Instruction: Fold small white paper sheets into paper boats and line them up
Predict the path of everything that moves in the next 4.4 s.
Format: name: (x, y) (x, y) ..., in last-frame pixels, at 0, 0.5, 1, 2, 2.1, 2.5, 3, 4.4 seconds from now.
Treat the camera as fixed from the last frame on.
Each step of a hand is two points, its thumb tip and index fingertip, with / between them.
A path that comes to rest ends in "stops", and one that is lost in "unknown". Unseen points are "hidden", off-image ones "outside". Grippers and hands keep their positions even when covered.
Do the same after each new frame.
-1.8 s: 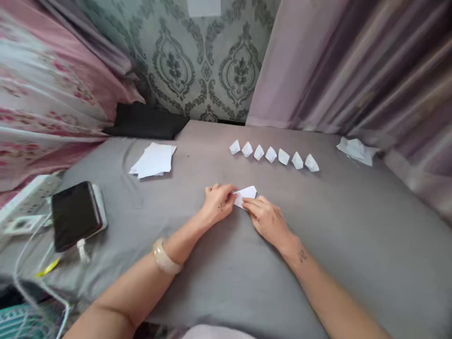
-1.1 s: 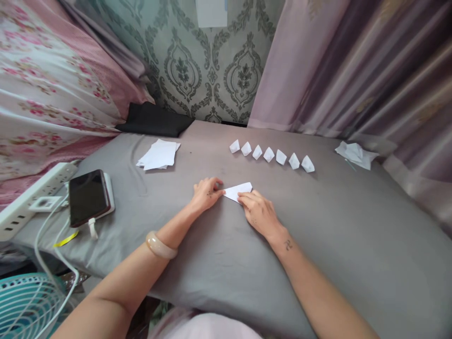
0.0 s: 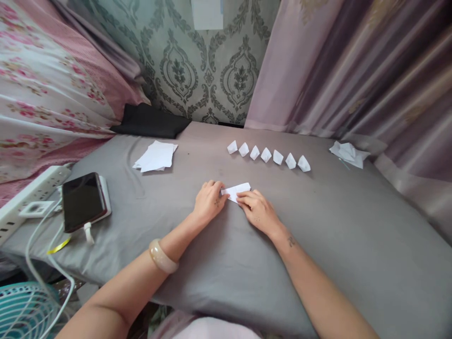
white paper being folded into a boat: (236, 191) (239, 193) (244, 196) stops
left hand: (227, 194)/(224, 190) (224, 189)/(227, 191) (236, 186)/(237, 186) (238, 190)/(239, 193) (238, 190)/(238, 193) (237, 192)/(239, 194) (231, 198)/(236, 200) (235, 190)/(234, 186)
right hand: (241, 203)/(234, 202) (242, 202)/(245, 183) (251, 196)/(253, 184) (248, 195)/(246, 194) (249, 195)/(246, 196) (254, 198)/(246, 197) (257, 204)/(249, 198) (256, 197)/(256, 192)

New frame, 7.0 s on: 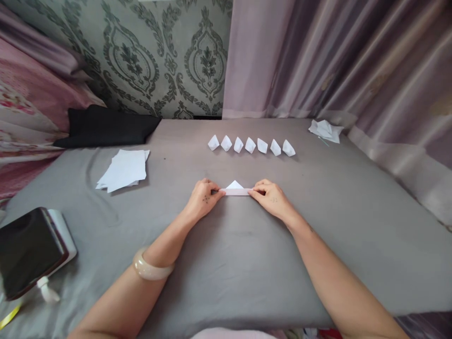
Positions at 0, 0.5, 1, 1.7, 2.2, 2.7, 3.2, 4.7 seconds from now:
white paper being folded into a boat: (235, 189) (235, 189) (235, 189) (234, 189) (237, 189) (235, 188) (235, 189) (237, 177)
left hand: (223, 191)/(222, 194) (223, 190)/(219, 197) (223, 190)/(219, 197) (221, 191)/(219, 192) (228, 198)/(241, 195) (229, 205)/(232, 204) (222, 208)/(224, 210) (227, 185)/(227, 191)
right hand: (250, 191)/(249, 196) (249, 191)/(250, 195) (249, 192)/(251, 196) (249, 192)/(252, 197) (253, 190)/(255, 194) (240, 203)/(230, 198) (232, 205)/(233, 193) (248, 185)/(248, 174)

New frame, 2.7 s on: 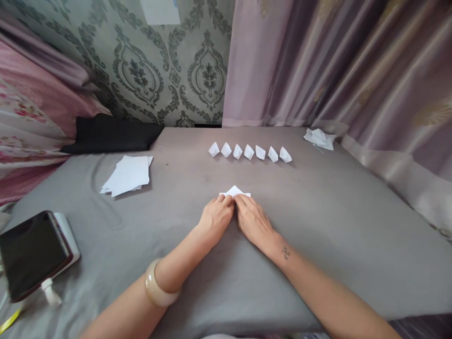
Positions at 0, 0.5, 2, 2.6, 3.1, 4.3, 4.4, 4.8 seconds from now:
white paper being folded into a boat: (234, 192) (235, 193) (237, 181) (244, 198) (233, 195) (235, 191) stops
left hand: (229, 209)/(232, 208) (222, 212)/(224, 214) (227, 189)/(228, 195) (239, 195)/(240, 190) (230, 188)/(231, 189) (233, 191)/(237, 186) stops
right hand: (240, 206)/(230, 202) (232, 208)/(233, 197) (247, 189)/(247, 178) (239, 199)/(239, 196) (241, 194)/(235, 193) (239, 195)/(234, 192) (240, 195)/(236, 189) (241, 199)/(234, 188)

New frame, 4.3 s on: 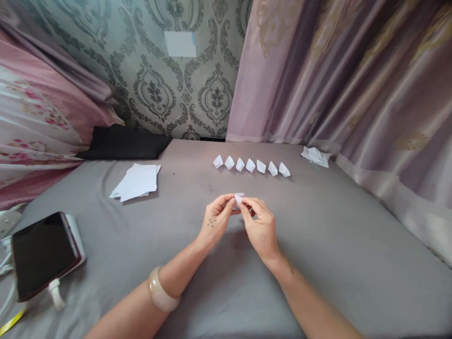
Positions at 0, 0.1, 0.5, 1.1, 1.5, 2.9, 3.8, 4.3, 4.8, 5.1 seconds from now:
white paper being folded into a boat: (239, 202) (239, 201) (239, 201) (238, 202) (238, 201) (241, 214) (238, 219) (239, 221) stops
left hand: (237, 201)/(241, 196) (237, 201)/(241, 197) (238, 201)/(241, 198) (238, 201)/(241, 198) (238, 202)/(241, 197) (241, 205)/(245, 203) (239, 203)/(241, 206) (239, 202)/(239, 205) (240, 205)/(238, 206) (236, 206)/(236, 208)
right hand: (243, 205)/(238, 202) (244, 205)/(240, 199) (244, 208)/(238, 198) (243, 209)/(236, 195) (242, 205)/(235, 196) (245, 202)/(240, 209) (240, 208)/(241, 217) (234, 213)/(237, 216) (241, 206)/(239, 204) (241, 208)/(239, 205)

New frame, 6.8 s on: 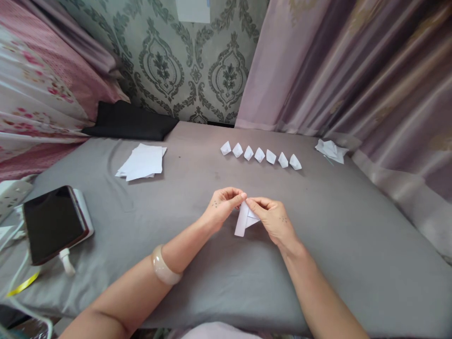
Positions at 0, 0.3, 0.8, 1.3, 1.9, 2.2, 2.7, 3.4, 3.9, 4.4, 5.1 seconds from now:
white paper being folded into a boat: (246, 217) (247, 217) (255, 215) (258, 221) (260, 190) (262, 193) (262, 196) (254, 194) (249, 192) (250, 192) (253, 194)
left hand: (250, 195)/(246, 200) (251, 195)/(246, 200) (246, 195)/(251, 192) (247, 204)/(254, 205) (250, 209)/(250, 211) (251, 210)/(248, 213) (252, 211)/(248, 214) (249, 195)/(250, 190) (247, 192)/(248, 190) (248, 192)/(250, 188) (251, 196)/(254, 192)
right hand: (247, 200)/(242, 200) (248, 200)/(242, 201) (254, 198)/(253, 203) (256, 195)/(252, 206) (251, 202)/(247, 201) (257, 199)/(255, 199) (264, 194)/(262, 193) (257, 198)/(253, 198) (257, 201)/(253, 195) (254, 204)/(251, 187) (256, 198)/(250, 192)

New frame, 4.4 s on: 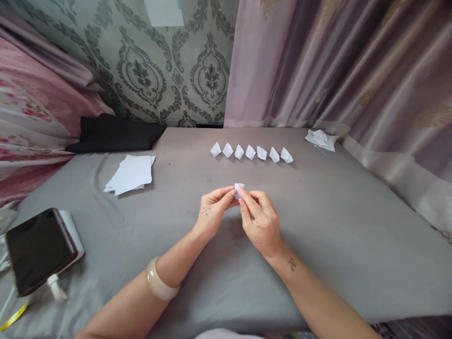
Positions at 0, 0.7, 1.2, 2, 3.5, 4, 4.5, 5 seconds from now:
white paper being folded into a boat: (239, 192) (242, 194) (241, 197) (241, 199) (237, 214) (235, 215) (233, 216) (234, 213)
left hand: (237, 192)/(240, 188) (240, 196)/(244, 191) (240, 196)/(243, 192) (239, 195)/(241, 193) (237, 195)/(236, 197) stops
right hand: (244, 204)/(239, 187) (246, 197)/(239, 192) (245, 194)/(239, 194) (245, 196)/(239, 199) (239, 199)/(239, 197) (240, 202)/(234, 198) (243, 208)/(231, 196) (245, 200)/(236, 198)

